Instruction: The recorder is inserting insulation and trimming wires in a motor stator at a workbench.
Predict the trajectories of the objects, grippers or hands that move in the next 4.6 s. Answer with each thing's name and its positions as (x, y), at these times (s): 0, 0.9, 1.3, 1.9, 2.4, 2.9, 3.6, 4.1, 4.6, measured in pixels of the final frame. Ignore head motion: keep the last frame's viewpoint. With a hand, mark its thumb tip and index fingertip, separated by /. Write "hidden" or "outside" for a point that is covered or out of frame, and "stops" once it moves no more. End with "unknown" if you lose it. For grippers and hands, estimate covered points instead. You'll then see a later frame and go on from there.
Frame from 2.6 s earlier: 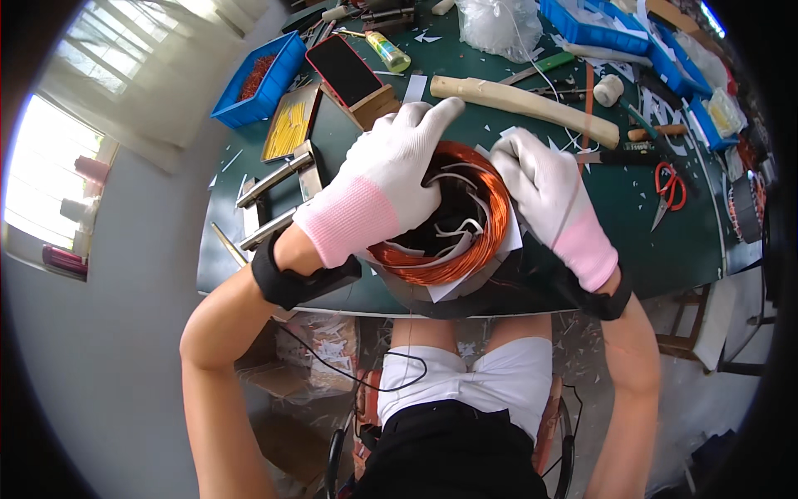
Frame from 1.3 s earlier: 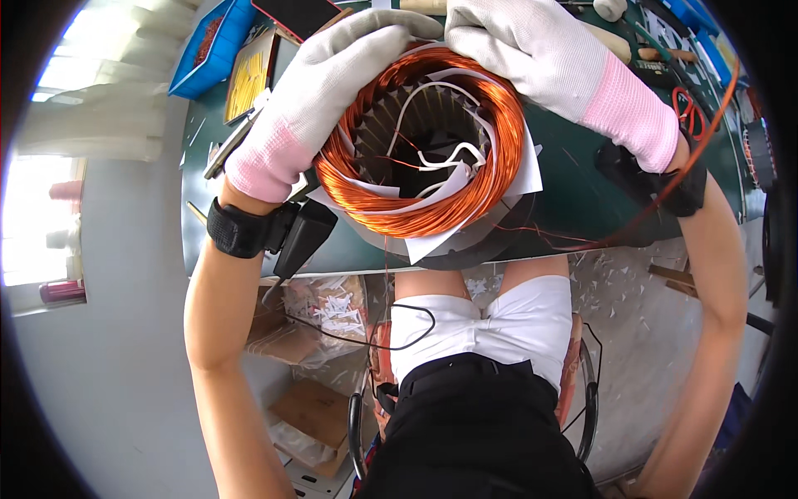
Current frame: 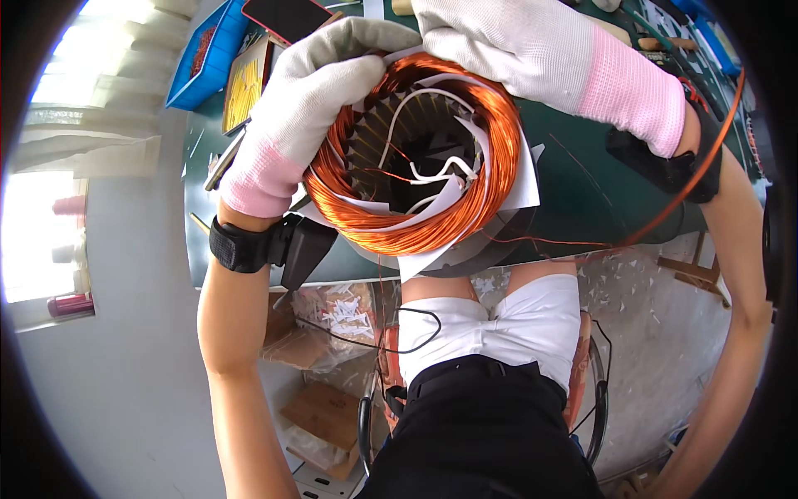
motor stator with copper windings: (415, 160) (413, 157) (422, 161) (429, 164) (429, 162) (427, 165) (426, 149) stops
red-handled scissors: (690, 95) (690, 95) (690, 95) (690, 95) (690, 95) (690, 95) (690, 95) (683, 140) (650, 183)
left hand: (379, 52)/(410, 37) (365, 73)/(390, 50) (396, 72)/(421, 60) (401, 67)/(423, 57) (425, 58)/(445, 56) (425, 52)/(450, 45) (285, 123)/(302, 86) (255, 468)/(195, 444) (516, 199)/(523, 149)
right hand: (440, 55)/(438, 33) (503, 61)/(502, 73) (502, 71)/(508, 84) (507, 76)/(503, 84) (510, 75)/(509, 85) (512, 65)/(513, 81) (615, 115)/(599, 101) (699, 147)/(669, 113) (679, 210)/(638, 109)

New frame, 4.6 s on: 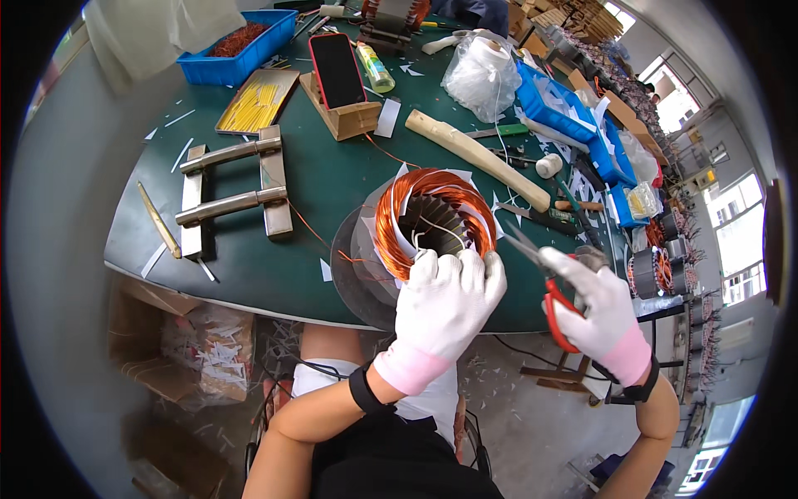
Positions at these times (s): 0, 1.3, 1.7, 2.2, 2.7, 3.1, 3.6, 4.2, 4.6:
red-handled scissors: (551, 284) (537, 237) (544, 258) (541, 277) (540, 245) (553, 245) (539, 260) (529, 237) (554, 274)
left hand: (467, 284)/(484, 256) (490, 297)/(498, 269) (488, 297)/(501, 269) (470, 287)/(469, 262) (474, 292)/(477, 261) (452, 295)/(464, 269) (481, 296)/(503, 262) (487, 311)/(504, 276) (486, 297)/(498, 264)
right hand: (563, 302)/(553, 249) (565, 257)/(519, 224) (561, 287)/(535, 236) (558, 317)/(534, 262) (570, 268)/(521, 232) (572, 278)/(542, 233) (560, 288)/(531, 252) (565, 259)/(521, 222) (578, 307)/(544, 262)

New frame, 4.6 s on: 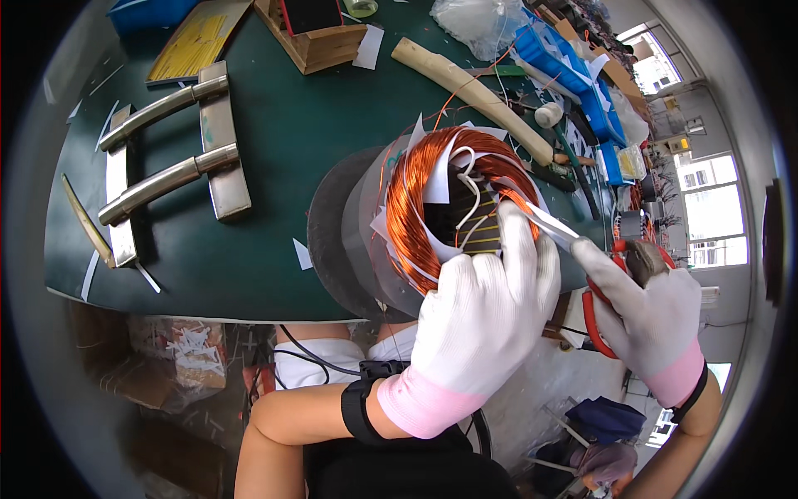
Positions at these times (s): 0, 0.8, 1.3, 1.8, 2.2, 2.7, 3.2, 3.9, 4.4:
red-handled scissors: (592, 259) (587, 250) (594, 246) (569, 254) (578, 249) (579, 209) (591, 246) (580, 208) (566, 236)
left hand: (513, 282)/(529, 242) (506, 271)/(506, 235) (485, 275)/(476, 231) (505, 282)/(525, 244) (506, 280)/(531, 245) (500, 303)/(525, 269) (468, 301)/(504, 266) (501, 280)/(522, 241) (506, 278)/(525, 240)
right hand: (608, 293)/(583, 245) (608, 278)/(571, 227) (598, 273)/(577, 221) (574, 288)/(558, 240) (586, 280)/(566, 238) (597, 232)/(555, 203) (598, 275)/(579, 222) (596, 228)/(556, 198) (574, 257)/(557, 210)

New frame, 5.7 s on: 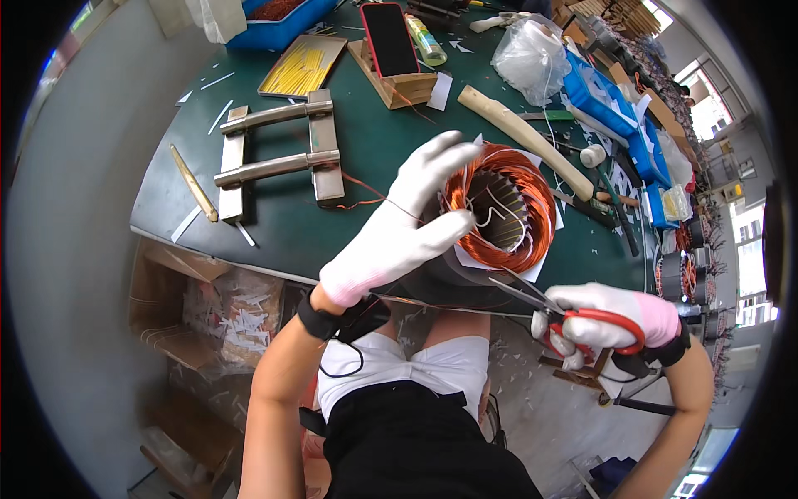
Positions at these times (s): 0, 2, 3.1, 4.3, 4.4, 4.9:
red-handled scissors: (564, 316) (546, 284) (562, 300) (568, 298) (560, 302) (559, 293)
left hand: (442, 202)/(462, 149) (446, 288)/(484, 170) (455, 300)/(482, 182) (453, 290)/(480, 224) (462, 288)/(481, 220) (454, 286)/(484, 202)
right hand: (560, 330)/(542, 335) (526, 291)/(537, 317) (535, 320)/(554, 316) (544, 323)/(565, 314) (541, 326)/(564, 315) (546, 316)/(553, 313)

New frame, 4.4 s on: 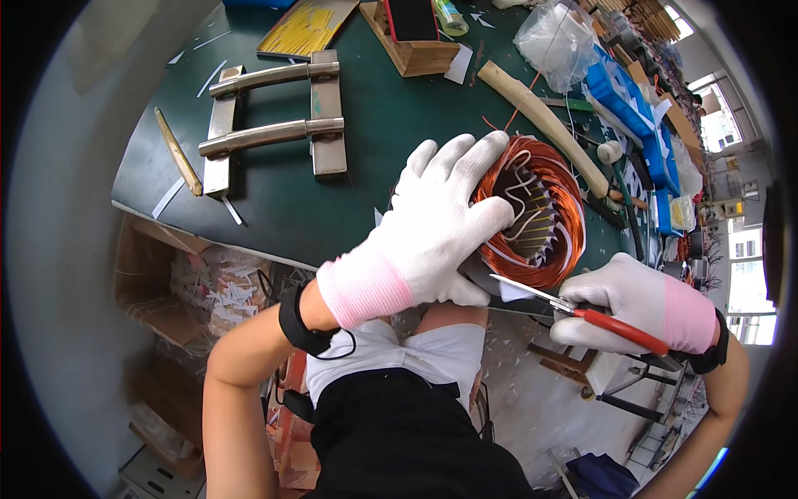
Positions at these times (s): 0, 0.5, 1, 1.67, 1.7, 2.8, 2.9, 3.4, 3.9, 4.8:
red-handled scissors: (576, 312) (576, 302) (570, 325) (608, 256) (608, 245) (625, 263) stops
left hand: (473, 285)/(506, 215) (465, 283)/(511, 195) (507, 281)/(521, 213) (474, 196)/(486, 175) (493, 200)/(493, 182) (519, 152)/(500, 143) (536, 173)/(523, 171) (537, 155)/(533, 140) (516, 135)/(518, 122) (480, 182)/(481, 157)
right hand: (557, 338)/(579, 326) (563, 328)/(568, 323) (544, 342)/(561, 340) (607, 260)/(619, 233) (607, 249)/(620, 217) (569, 145)/(536, 131) (572, 159)/(548, 136) (566, 178)/(545, 180) (540, 144)/(535, 131) (560, 167)/(553, 153)

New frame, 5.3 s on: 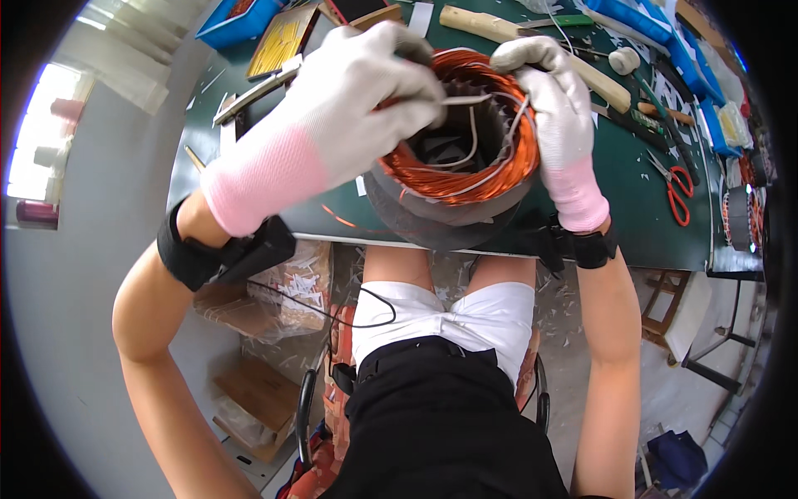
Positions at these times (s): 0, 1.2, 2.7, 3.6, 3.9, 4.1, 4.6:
left hand: (416, 88)/(423, 79) (455, 67)/(462, 50) (413, 73)/(416, 64) (463, 186)/(492, 144) (388, 194)/(421, 163) (478, 225)/(502, 208) (445, 320)/(464, 309)
right hand: (527, 72)/(503, 59) (479, 77)/(479, 52) (451, 73)/(467, 68) (458, 84)/(457, 34) (551, 253)/(518, 259) (516, 318)/(486, 323) (676, 195)/(663, 159)

